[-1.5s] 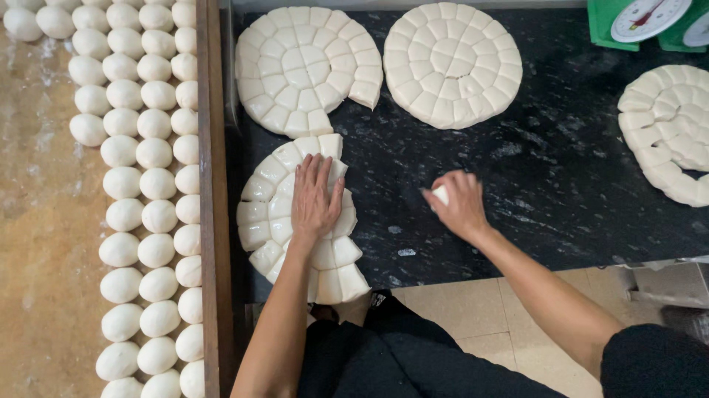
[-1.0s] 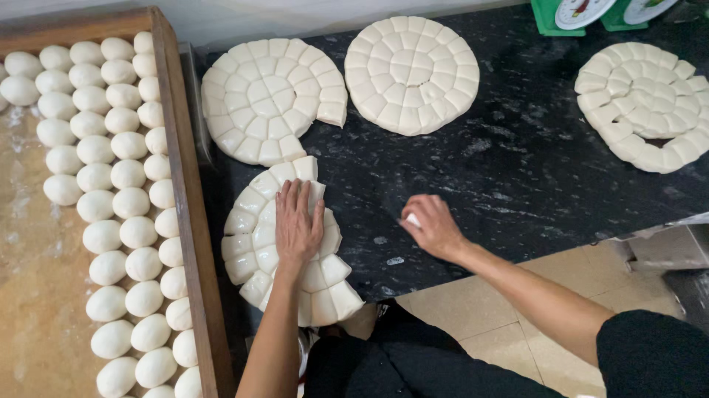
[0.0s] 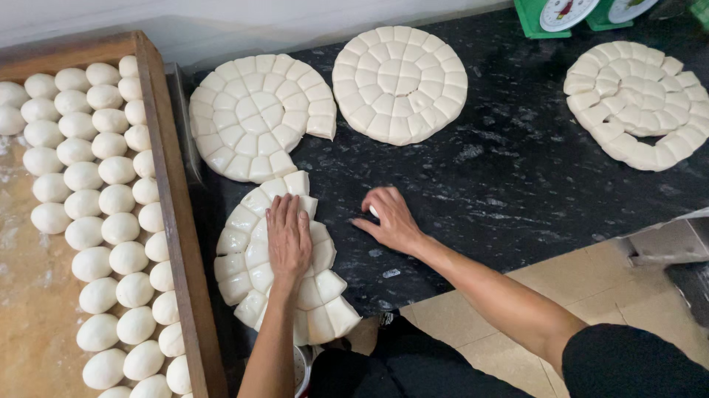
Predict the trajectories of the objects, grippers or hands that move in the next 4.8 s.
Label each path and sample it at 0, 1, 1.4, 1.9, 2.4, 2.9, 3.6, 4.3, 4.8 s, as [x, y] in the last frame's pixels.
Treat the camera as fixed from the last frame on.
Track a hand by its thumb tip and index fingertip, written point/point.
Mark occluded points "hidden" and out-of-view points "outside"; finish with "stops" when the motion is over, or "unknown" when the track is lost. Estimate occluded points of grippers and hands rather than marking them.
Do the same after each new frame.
white dough piece: [376, 210] [381, 175] [384, 162] [345, 180] outside outside stops
white dough piece: [319, 233] [319, 233] [319, 233] [319, 233] [319, 233] [319, 233] [319, 233] [346, 216] [425, 191]
left hand: [302, 212]/[294, 196] [301, 212]/[292, 196] [311, 214]/[300, 198] [68, 218]/[49, 204] outside outside [241, 210]/[230, 190] [290, 248]/[275, 229] [287, 248]/[276, 227]
right hand: [357, 225]/[367, 210] [336, 187]/[349, 178] [363, 159]/[374, 158] [339, 198]/[333, 174] outside outside [332, 206]/[342, 203] [345, 214]/[353, 204] [433, 174]/[418, 166]

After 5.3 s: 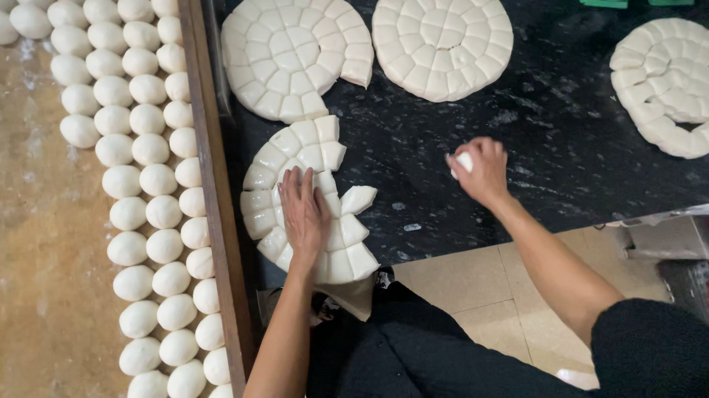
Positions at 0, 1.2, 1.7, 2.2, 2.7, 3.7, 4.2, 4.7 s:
white dough piece: [463, 163] [416, 130] [405, 133] [426, 140] [395, 143] outside stops
left hand: [317, 191]/[308, 169] [315, 189]/[308, 171] [313, 188]/[305, 170] [322, 183]/[310, 159] [96, 141]/[65, 123] [9, 125]/outside [140, 101]/[116, 76] [334, 186]/[318, 161]
right hand: [450, 162]/[459, 156] [394, 131]/[409, 127] [386, 133]/[401, 131] [413, 137]/[421, 132] [387, 158]/[384, 135] outside [320, 102]/[319, 90] [321, 136]/[334, 123]

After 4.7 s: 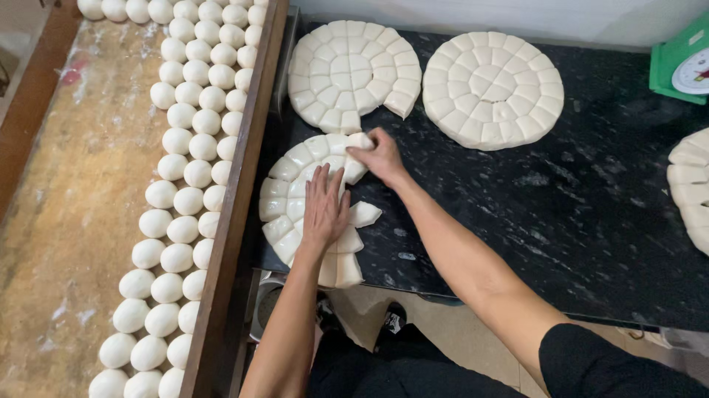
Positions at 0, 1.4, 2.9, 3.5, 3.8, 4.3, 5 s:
white dough piece: [360, 143] [412, 216] [420, 206] [455, 196] [347, 121] [161, 36] [148, 35]
left hand: [347, 195]/[338, 169] [342, 188]/[334, 164] [343, 188]/[335, 168] [303, 167]/[294, 148] [167, 108]/[160, 98] [158, 108]/[144, 95] [212, 101]/[209, 86]
right hand: [352, 151]/[367, 143] [399, 217]/[407, 212] [407, 208]/[415, 203] [445, 207]/[457, 183] [336, 137]/[341, 111] [151, 42]/[129, 1] [353, 163]/[360, 157]

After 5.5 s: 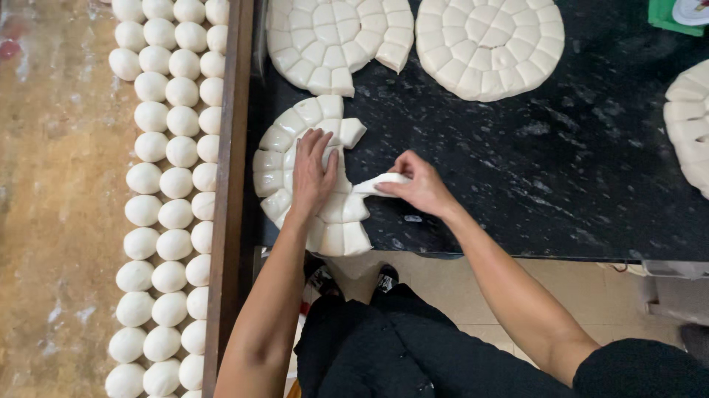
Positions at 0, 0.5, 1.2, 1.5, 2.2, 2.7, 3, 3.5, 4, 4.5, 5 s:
white dough piece: [384, 184] [423, 140] [403, 184] [424, 117] [399, 165] [407, 162] [425, 123] [319, 88] [84, 23] [81, 16] [81, 16]
left hand: [336, 153]/[330, 133] [346, 163]/[329, 141] [344, 162]/[329, 141] [344, 161]/[330, 140] [341, 160]/[330, 140] [339, 163]/[327, 139] [332, 142]/[322, 113] [129, 98]/[110, 82] [158, 103]/[129, 85] [178, 90]/[159, 65] [315, 147]/[307, 129]
right hand: [378, 186]/[394, 174] [405, 135]/[416, 134] [391, 187]/[396, 180] [404, 109]/[419, 110] [387, 168]/[393, 160] [395, 163]/[402, 155] [407, 117]/[419, 116] [314, 107]/[315, 79] [91, 33]/outside [300, 70]/[304, 62] [335, 141]/[352, 134]

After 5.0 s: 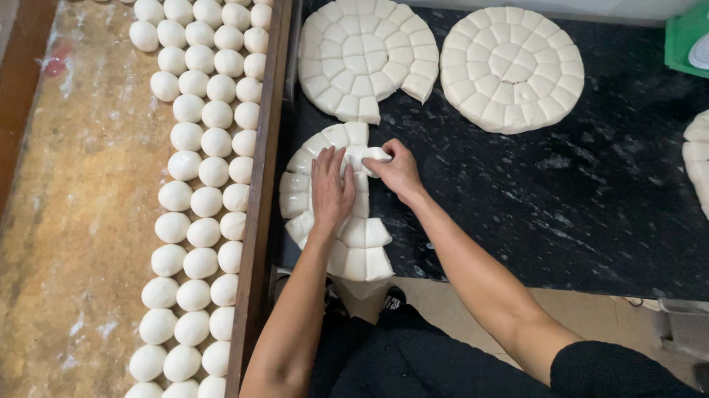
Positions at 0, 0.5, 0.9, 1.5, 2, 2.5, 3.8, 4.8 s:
white dough piece: [376, 158] [460, 166] [441, 206] [454, 186] [455, 177] [467, 165] [151, 70] [128, 67]
white dough piece: [357, 133] [357, 133] [357, 133] [357, 133] [357, 133] [357, 133] hidden [374, 126]
left hand: [349, 167]/[341, 149] [350, 169]/[339, 151] [351, 168]/[339, 145] [352, 163]/[338, 139] [352, 162]/[341, 140] [349, 163]/[339, 141] [151, 150]/[130, 133] [343, 176]/[336, 155]
right hand: [365, 161]/[381, 155] [448, 166]/[457, 159] [431, 204]/[438, 195] [440, 186]/[450, 178] [439, 172]/[449, 167] [453, 160]/[461, 156] [145, 77]/[122, 32] [362, 128]/[379, 122]

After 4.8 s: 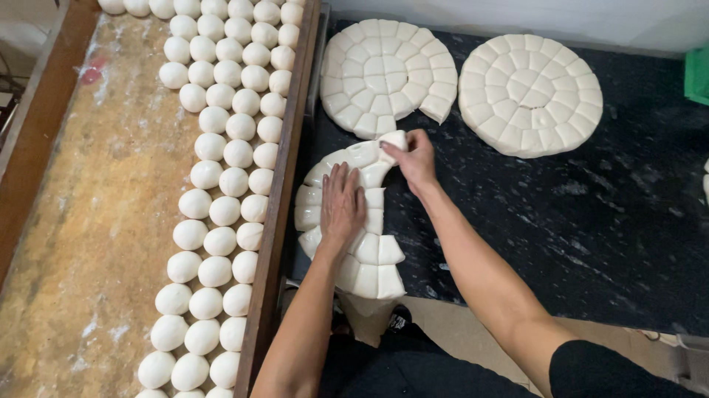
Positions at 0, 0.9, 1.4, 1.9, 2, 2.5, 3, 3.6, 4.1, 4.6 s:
white dough piece: [393, 143] [465, 213] [457, 205] [456, 196] [459, 163] [461, 154] [468, 155] [332, 147] [144, 133] [124, 128]
left hand: [360, 190]/[354, 169] [352, 187]/[346, 167] [353, 185]/[347, 166] [355, 185]/[348, 166] [355, 186]/[348, 166] [356, 185]/[349, 165] [355, 185]/[349, 166] [206, 153]/[195, 139] [170, 180]/[160, 167] [307, 166]/[304, 146]
right hand: [381, 144]/[399, 140] [451, 214]/[461, 205] [442, 205]/[452, 200] [440, 198]/[452, 190] [440, 158]/[453, 156] [442, 145]/[453, 148] [451, 146]/[464, 148] [342, 161]/[344, 129] [173, 142]/[141, 85] [361, 161]/[366, 156]

